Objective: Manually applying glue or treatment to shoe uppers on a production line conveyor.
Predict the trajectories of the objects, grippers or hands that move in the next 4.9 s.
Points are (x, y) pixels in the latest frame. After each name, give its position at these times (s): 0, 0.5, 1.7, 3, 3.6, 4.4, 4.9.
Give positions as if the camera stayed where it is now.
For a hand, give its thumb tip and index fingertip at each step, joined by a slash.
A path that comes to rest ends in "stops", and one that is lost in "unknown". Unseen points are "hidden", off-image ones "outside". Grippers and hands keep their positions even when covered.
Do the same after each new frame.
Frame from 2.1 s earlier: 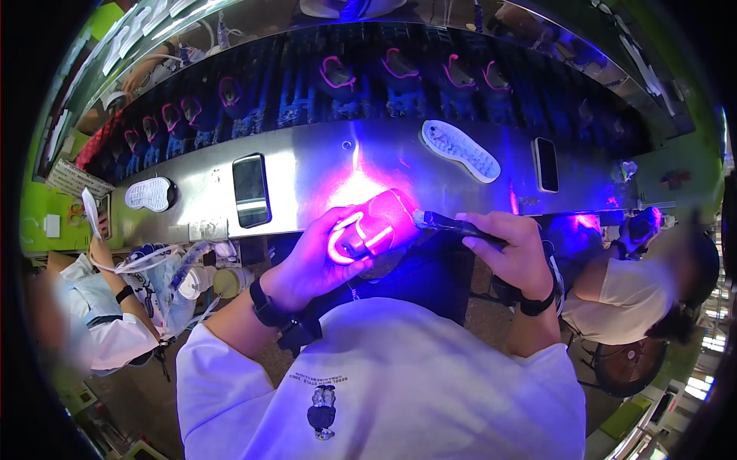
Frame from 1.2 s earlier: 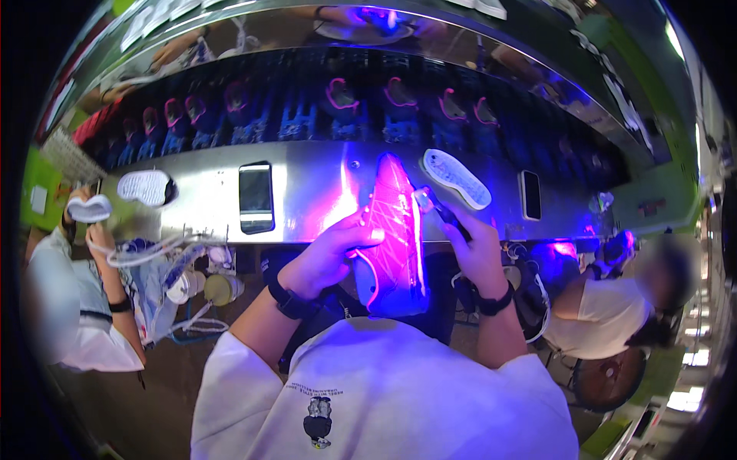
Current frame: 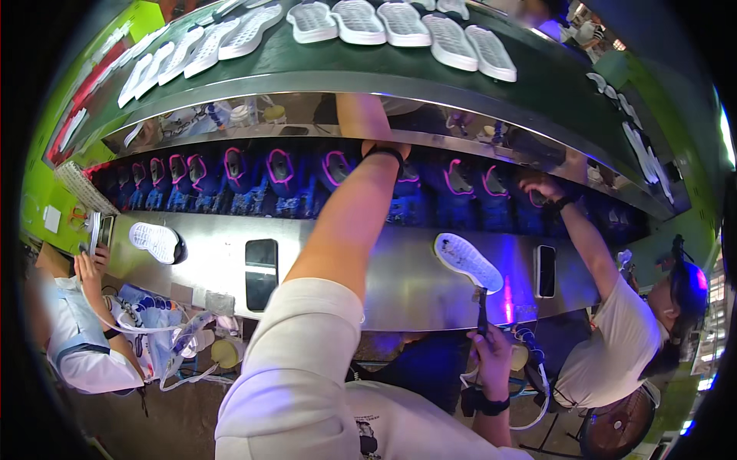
black glue brush with hose: (483, 315) (485, 320) (416, 338) (443, 366) (473, 339) (466, 315) (466, 338)
dark shoe upper with pink trim: (404, 168) (417, 278) (361, 340) (402, 354) (425, 318) (419, 335) (431, 363)
left hand: (396, 148)/(386, 142) (371, 294)/(382, 255) (365, 374)/(372, 353) (414, 363)/(414, 330) (442, 334)/(430, 287) (406, 373)/(412, 310) (421, 371)/(413, 333)
right hand: (476, 336)/(479, 322) (479, 334)/(483, 324) (415, 347)/(415, 332) (444, 381)/(439, 367) (470, 354)/(475, 337) (468, 329)/(465, 309) (467, 351)/(470, 333)

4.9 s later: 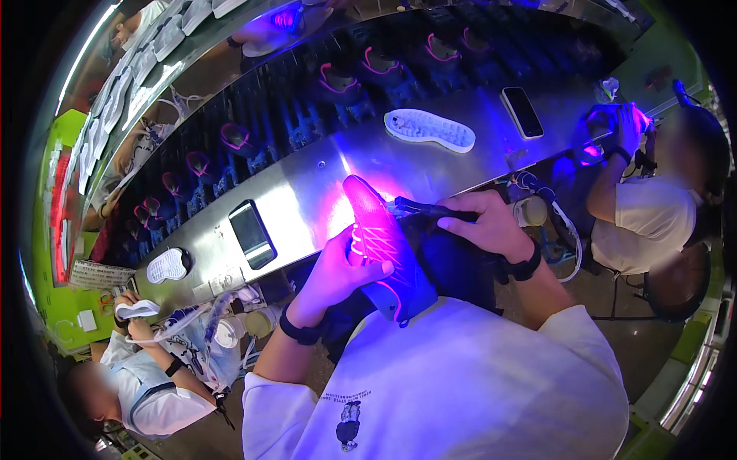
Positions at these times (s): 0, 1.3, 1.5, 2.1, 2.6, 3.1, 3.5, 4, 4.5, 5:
black glue brush with hose: (433, 210) (458, 241) (452, 224) (423, 208) (417, 210) (418, 221) (475, 175) (465, 179) (469, 166) (468, 171)
dark shoe upper with pink trim: (385, 251) (349, 231) (356, 237) (343, 240) (327, 263) (292, 179) (258, 120) (251, 126) (244, 131) (244, 131)
dark shoe upper with pink trim: (381, 62) (381, 62) (381, 62) (381, 62) (381, 62) (381, 62) (381, 62) (381, 62) (352, 56) (390, 154)
left hand: (390, 266)/(377, 229) (345, 218)/(353, 210) (340, 219)/(361, 218) (325, 239)/(377, 241) (318, 241)/(361, 238) (301, 174)/(290, 153) (271, 104)/(259, 105) (290, 83)/(280, 82) (327, 62)/(319, 58) (355, 197)/(348, 157)
right hand: (442, 226)/(435, 204) (462, 255)/(458, 235) (468, 239)/(458, 216) (437, 223)/(423, 200) (420, 222)/(414, 201) (426, 235)/(420, 216) (478, 203)/(475, 183) (469, 204)/(466, 185) (471, 191)/(473, 168) (471, 187)/(472, 175)

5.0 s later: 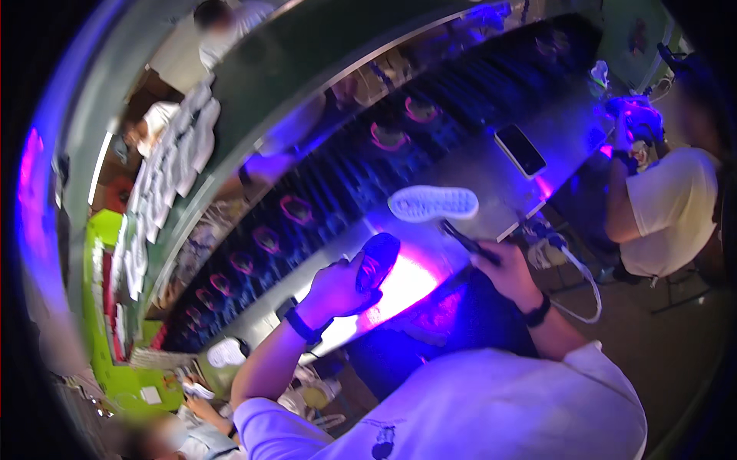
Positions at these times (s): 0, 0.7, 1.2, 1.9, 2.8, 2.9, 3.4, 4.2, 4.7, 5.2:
black glue brush with hose: (469, 243) (427, 286) (439, 301) (455, 315) (478, 294) (476, 286) (452, 250) (459, 268) (472, 286) (461, 289)
dark shoe upper with pink trim: (375, 263) (369, 339) (381, 334) (381, 336) (397, 306) (393, 298) (361, 275) (412, 320) (409, 314) (382, 306)
left hand: (370, 290)/(357, 254) (413, 349)/(376, 330) (410, 354)/(396, 336) (413, 347)/(401, 324) (435, 296)/(401, 273) (435, 293)/(399, 265) (396, 290)/(363, 247) (434, 336)/(419, 290) (419, 310)/(419, 298) (395, 306)/(391, 290)
right hand: (474, 259)/(474, 245) (439, 293)/(432, 279) (442, 310)/(439, 296) (462, 326)/(455, 312) (485, 310)/(481, 292) (484, 299)/(479, 280) (452, 269)/(448, 258) (469, 281)/(460, 264) (481, 298)/(471, 283) (470, 298)/(462, 286)

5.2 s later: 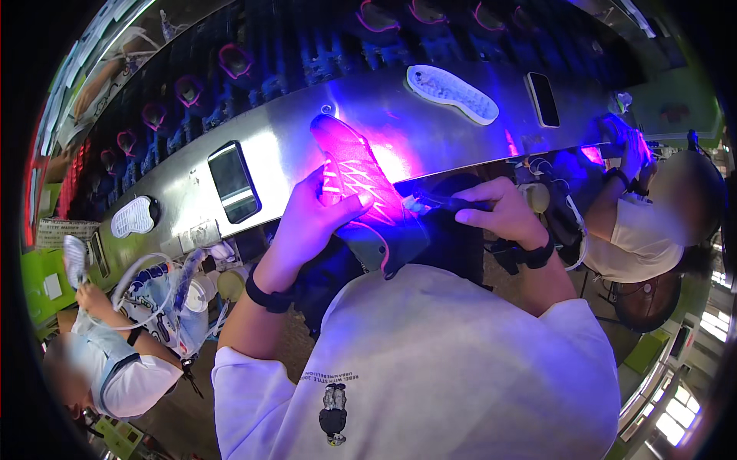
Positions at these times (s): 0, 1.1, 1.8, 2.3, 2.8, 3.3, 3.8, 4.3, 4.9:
black glue brush with hose: (447, 204) (460, 166) (448, 196) (434, 208) (501, 140) (484, 142) (492, 149) (498, 150) (415, 162)
dark shoe upper with pink trim: (366, 193) (361, 201) (352, 211) (350, 140) (270, 47) (265, 48) stops
dark shoe upper with pink trim: (427, 11) (427, 11) (427, 11) (427, 11) (427, 11) outside (495, 65) (383, 154) (360, 202)
left hand: (367, 198)/(358, 174) (325, 193)/(366, 193) (326, 193)/(382, 198) (348, 172)/(330, 109) (281, 34)/(273, 42) outside (395, 66)/(384, 47) (374, 164)/(389, 132) (384, 233)/(367, 205)
right hand: (457, 219)/(448, 200) (472, 183)/(463, 154) (439, 207)/(436, 183) (433, 220)/(429, 193) (500, 166)/(498, 143) (485, 166)/(489, 149) (490, 168)/(493, 152) (494, 168)/(497, 149) (423, 177)/(421, 159)

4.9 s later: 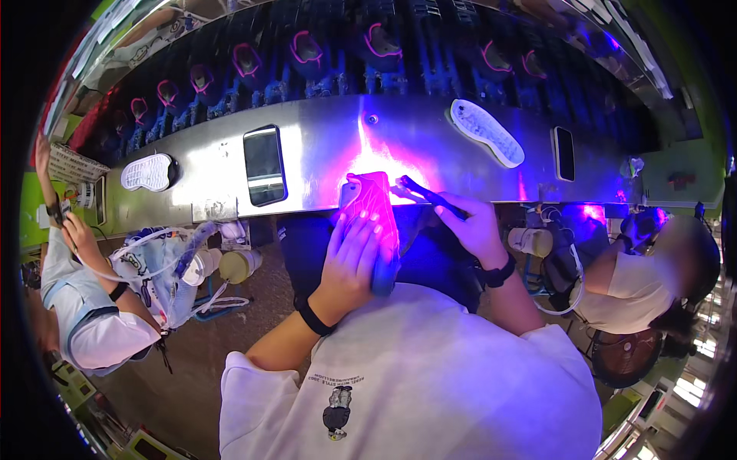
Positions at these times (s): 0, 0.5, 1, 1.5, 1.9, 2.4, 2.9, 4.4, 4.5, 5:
black glue brush with hose: (432, 197) (438, 238) (445, 243) (464, 248) (473, 248) (500, 217) (485, 175) (478, 201) (479, 219) (481, 226)
dark shoe upper with pink trim: (371, 225) (375, 225) (381, 225) (405, 216) (424, 211) (435, 179) (428, 142) (443, 220) (429, 205) (422, 196)
left hand: (390, 263)/(378, 229) (380, 265)/(386, 237) (387, 262)/(394, 229) (422, 244)/(421, 202) (439, 228)/(430, 184) (460, 204)/(442, 148) (417, 178)/(411, 113) (440, 219)/(430, 203) (429, 206)/(420, 193) (424, 203)/(414, 185)
right hand: (437, 212)/(438, 195) (440, 247)/(439, 231) (450, 257)/(445, 240) (464, 261)/(459, 247) (473, 263)/(469, 247) (499, 236)/(504, 215) (478, 192)/(480, 176) (481, 220)/(477, 206) (481, 232)/(474, 219) (485, 238)/(478, 226)

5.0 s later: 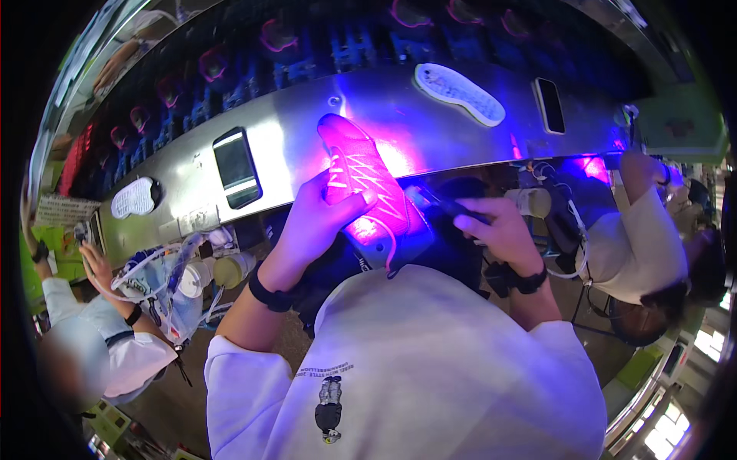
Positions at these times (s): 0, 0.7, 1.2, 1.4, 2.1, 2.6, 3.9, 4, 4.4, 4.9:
black glue brush with hose: (451, 208) (485, 217) (469, 192) (459, 174) (441, 172) (445, 147) (492, 144) (490, 133) (493, 141) (467, 141)
dark shoe upper with pink trim: (368, 191) (408, 184) (370, 205) (355, 205) (347, 196) (398, 198) hidden hidden hidden (329, 12)
dark shoe upper with pink trim: (464, 10) (464, 10) (464, 10) (464, 10) (464, 10) (464, 10) (464, 10) (464, 10) outside (398, 97)
left hand: (370, 199)/(364, 175) (391, 180)/(382, 162) (342, 181)/(369, 183) (327, 184)/(352, 181) (336, 190)/(393, 196) (366, 194)/(386, 167) (318, 10)/(317, 1) outside (412, 2)/(398, 4) (372, 135)/(352, 90)
right hand: (456, 223)/(449, 207) (489, 239)/(481, 219) (485, 213)/(480, 183) (479, 195)/(467, 163) (447, 190)/(441, 163) (448, 170)/(450, 147) (492, 164)/(493, 153) (489, 152)/(489, 140) (491, 160)/(493, 145) (467, 161)/(467, 145)

